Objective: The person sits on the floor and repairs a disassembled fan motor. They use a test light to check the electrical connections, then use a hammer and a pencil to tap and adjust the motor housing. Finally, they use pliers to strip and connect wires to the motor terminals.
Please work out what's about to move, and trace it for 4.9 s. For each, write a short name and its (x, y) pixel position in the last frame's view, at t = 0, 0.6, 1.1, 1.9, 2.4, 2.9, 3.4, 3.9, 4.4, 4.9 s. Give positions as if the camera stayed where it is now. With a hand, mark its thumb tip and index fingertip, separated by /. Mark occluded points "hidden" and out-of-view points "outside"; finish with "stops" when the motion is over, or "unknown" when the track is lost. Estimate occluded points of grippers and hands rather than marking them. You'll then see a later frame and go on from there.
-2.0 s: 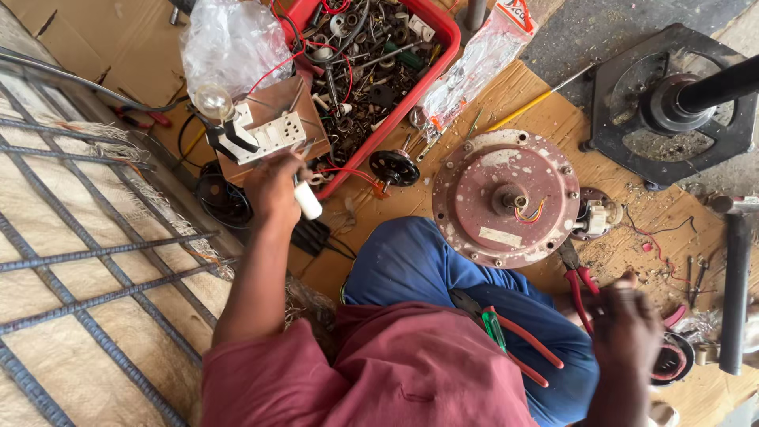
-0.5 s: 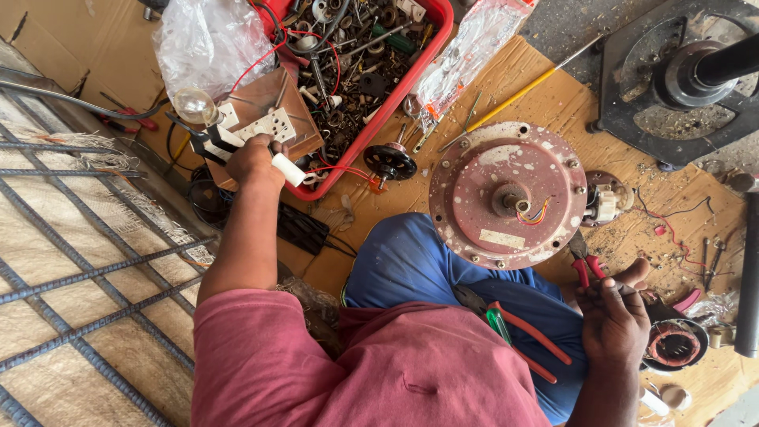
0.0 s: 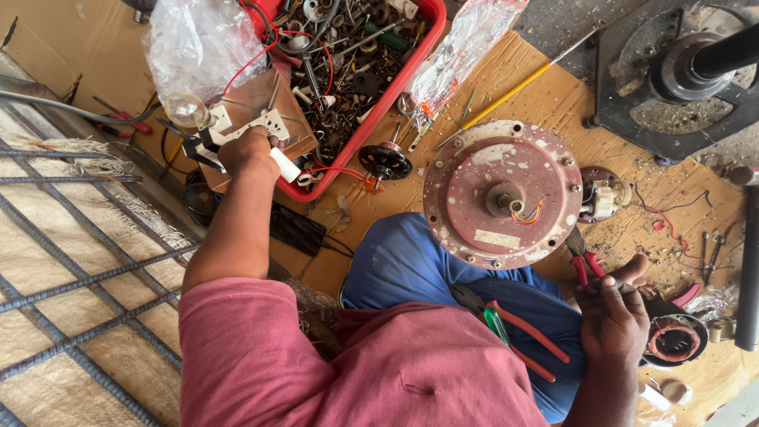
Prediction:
white cylindrical capacitor with wires: (285, 165) (306, 158) (297, 153) (297, 154) (314, 151) (291, 200) (279, 213) (314, 224) (281, 252) (206, 175)
crimson-handled cutting pliers: (585, 261) (604, 249) (591, 239) (590, 236) (593, 238) (576, 268) stops
left hand: (264, 123)/(261, 129) (282, 114)/(280, 121) (279, 107)/(273, 112) (273, 107)/(270, 115) (289, 119)/(286, 110) (271, 177)/(261, 169) (260, 205)/(260, 187) (289, 188)/(289, 189) (273, 228)/(274, 222) (182, 145)/(187, 140)
right hand: (612, 273)/(614, 275) (633, 258)/(635, 260) (619, 249)/(622, 251) (617, 245)/(622, 249) (618, 249)/(621, 255) (289, 221)/(291, 176) (275, 236)/(282, 200) (295, 228)/(316, 217) (266, 276)/(270, 230) (207, 142)/(206, 138)

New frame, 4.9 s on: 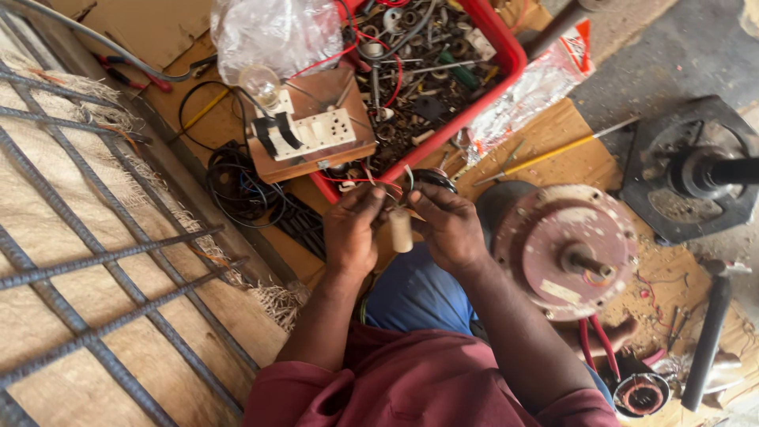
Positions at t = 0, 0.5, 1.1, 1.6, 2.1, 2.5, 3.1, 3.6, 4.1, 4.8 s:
white cylindrical capacitor with wires: (401, 231) (352, 170) (352, 165) (355, 158) (354, 158) (354, 157) (354, 157) (354, 160) (355, 162) hidden
left hand: (379, 191)/(384, 185) (292, 80)/(297, 79) (283, 75)/(288, 78) (285, 64)/(290, 69) (282, 61)/(288, 64) (284, 59)/(290, 61) (283, 61)/(290, 65) (282, 63)/(287, 63) (292, 66)/(297, 65) (410, 169)/(412, 168)
right hand: (418, 197)/(407, 189) (301, 79)/(307, 73) (287, 67)/(289, 65) (281, 59)/(283, 60) (275, 54)/(276, 53) (276, 52)/(275, 51) (275, 55)/(275, 54) (279, 55)/(283, 54) (290, 60)/(293, 58) outside

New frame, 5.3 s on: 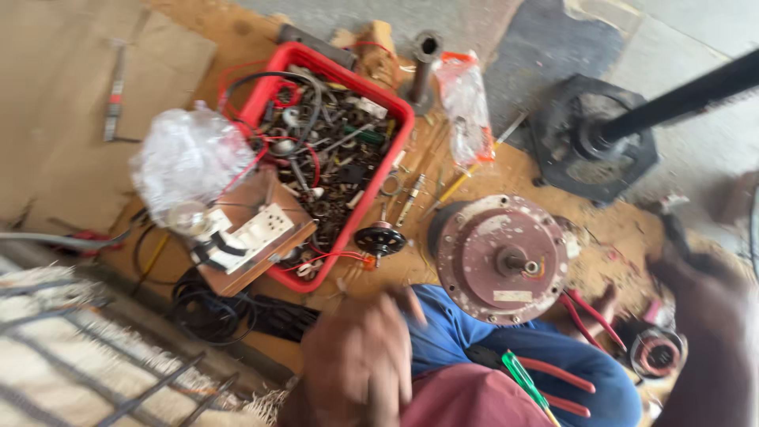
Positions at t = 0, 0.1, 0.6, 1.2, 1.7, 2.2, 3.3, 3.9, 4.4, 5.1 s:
round maroon fan motor housing: (502, 259) (502, 259) (502, 259) (544, 287) (491, 293) (483, 299) (539, 232) (529, 221) (550, 222) (557, 244)
large grey plastic spool: hidden hidden hidden hidden (527, 265) (683, 244) (688, 263) stops
long yellow-sleeved metal rod tool: (472, 168) (472, 168) (472, 168) (472, 168) (472, 168) (472, 168) (472, 168) (473, 150) (495, 114) (529, 160)
clear plastic packet with red label: (465, 107) (465, 107) (465, 107) (465, 107) (465, 107) (465, 107) (588, 91) (525, 117) stops
left hand: (402, 388)/(414, 344) outside outside (725, 342)/(692, 263) (615, 319)/(590, 304) (585, 288)/(580, 281) (636, 158)/(618, 157) (561, 144)/(555, 136) (674, 152)/(680, 143) (681, 213)/(691, 209)
right hand: (649, 257)/(659, 256) (661, 292)/(661, 291) outside/(758, 399) outside/(720, 319) (708, 342)/(678, 323) outside (646, 208)/(683, 176) (632, 188)/(652, 163) (657, 196)/(655, 184) (652, 236)/(662, 210)

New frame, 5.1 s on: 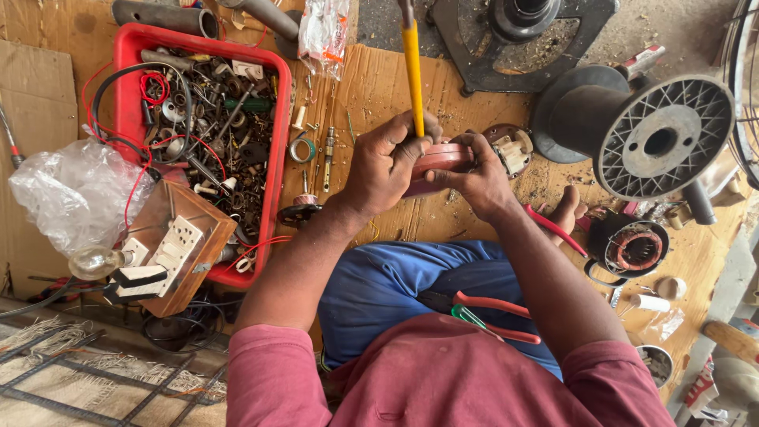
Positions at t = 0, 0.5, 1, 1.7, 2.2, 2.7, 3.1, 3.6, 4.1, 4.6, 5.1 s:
round maroon fan motor housing: (436, 167) (450, 209) (440, 267) (421, 280) (420, 282) (419, 280) (415, 280) (440, 234) (418, 283) (424, 264) (423, 279)
crimson-handled cutting pliers: (549, 227) (549, 227) (549, 227) (549, 227) (549, 227) (549, 227) (549, 227) (549, 227) (549, 227) (569, 237) (591, 249)
orange-handled combination pliers: (478, 311) (478, 311) (455, 322) (629, 239) (604, 180) outside (465, 312) (498, 270) (505, 324) stops
long yellow-sleeved metal rod tool: (413, 65) (394, 82) (393, 109) (448, 106) (463, 105) (453, 100) (336, 135) (290, 144) (367, 125) (396, 120) (416, 111)
left hand: (427, 140)/(434, 132) (433, 193)/(437, 186) (423, 248)/(427, 244) (411, 264)/(415, 250) (414, 262)/(420, 247) (406, 264)/(412, 250) (391, 265)/(396, 260) (410, 221)/(421, 217) (397, 265)/(401, 261) (401, 246)/(406, 240) (406, 264)/(411, 253)
right hand: (415, 173)/(444, 128) (421, 216)/(453, 164) (470, 384)/(486, 372) outside/(630, 383) outside outside (491, 380)/(476, 333) (502, 299)/(492, 273) (553, 393)/(564, 382) (481, 273)/(491, 266) (590, 337)/(574, 311)

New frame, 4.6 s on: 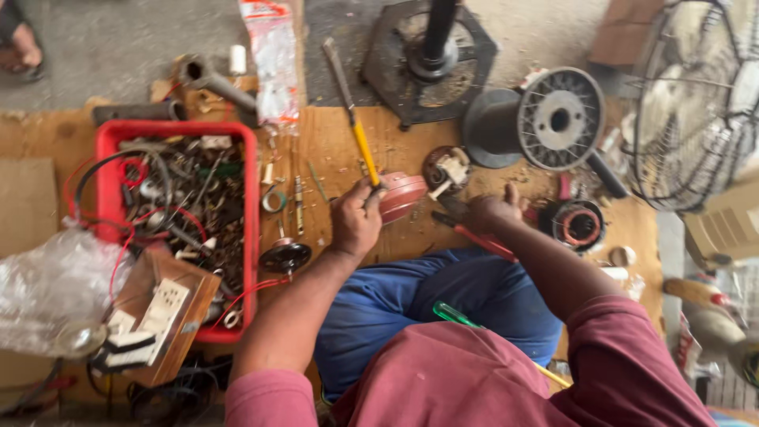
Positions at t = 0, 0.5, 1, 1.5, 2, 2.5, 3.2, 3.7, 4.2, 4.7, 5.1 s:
round maroon fan motor housing: (400, 197) (402, 209) (397, 219) (398, 221) (399, 223) (402, 224) (404, 225) (406, 222) (404, 219) (404, 218) (415, 189)
crimson-handled cutting pliers: (518, 224) (552, 222) (641, 175) (579, 88) (524, 103) (726, 61) (608, 95) (611, 97) (508, 103) (486, 234) (521, 194)
long yellow-sleeved metal rod tool: (361, 140) (375, 131) (387, 130) (391, 135) (390, 145) (389, 133) (383, 127) (400, 151) (380, 173) (355, 127) (336, 124)
left hand: (379, 187)/(381, 179) (385, 200)/(387, 187) (385, 210)/(386, 202) (385, 212)/(386, 203) (387, 213)/(389, 204) (389, 213)/(392, 201) (391, 212)/(392, 201) (395, 211)/(398, 198) (388, 207)/(392, 193) (389, 202)/(390, 195) (398, 178)/(398, 172)
right hand: (452, 212)/(460, 210) (539, 212)/(526, 207) (613, 296)/(574, 200) (522, 213)/(541, 122) (512, 213)/(515, 108) (544, 210)/(557, 139) (532, 234)/(545, 150) (552, 231)/(562, 136) (586, 221)/(566, 194) (529, 287)/(494, 245) (506, 213)/(507, 191)

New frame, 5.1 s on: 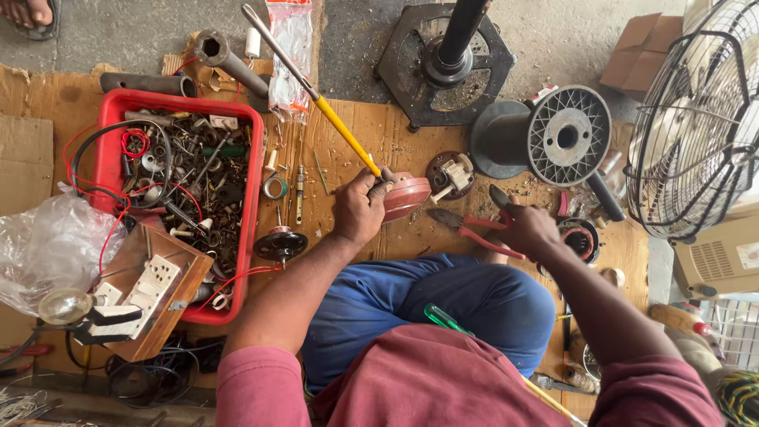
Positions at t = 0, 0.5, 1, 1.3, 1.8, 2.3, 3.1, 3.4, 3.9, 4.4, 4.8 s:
round maroon fan motor housing: (403, 196) (377, 173) (356, 150) (348, 126) (342, 132) (341, 140) (347, 164) (346, 177) (341, 151) (382, 188) (412, 225)
crimson-handled cutting pliers: (510, 211) (483, 194) (483, 194) (483, 194) (483, 194) (483, 194) (483, 194) (483, 194) hidden hidden hidden
long yellow-sleeved metal rod tool: (336, 122) (312, 110) (304, 118) stops
left hand: (388, 183)/(388, 177) (322, 168)/(319, 165) (315, 133)/(314, 132) (327, 109)/(321, 112) (314, 123)/(300, 119) (323, 161)/(291, 141) (325, 180)/(300, 159) (331, 185)/(322, 173) (278, 184)/(281, 174) (245, 238)/(220, 141) (336, 209)/(337, 184)
right hand: (491, 229)/(494, 208) (376, 198)/(382, 136) (364, 175)/(371, 110) (353, 118)/(376, 99) (350, 116)/(381, 100) (347, 138)/(385, 91) (354, 162)/(383, 125) (348, 165)/(377, 140) (441, 119)/(415, 122) (608, 118)/(485, 87) (518, 163)/(459, 146)

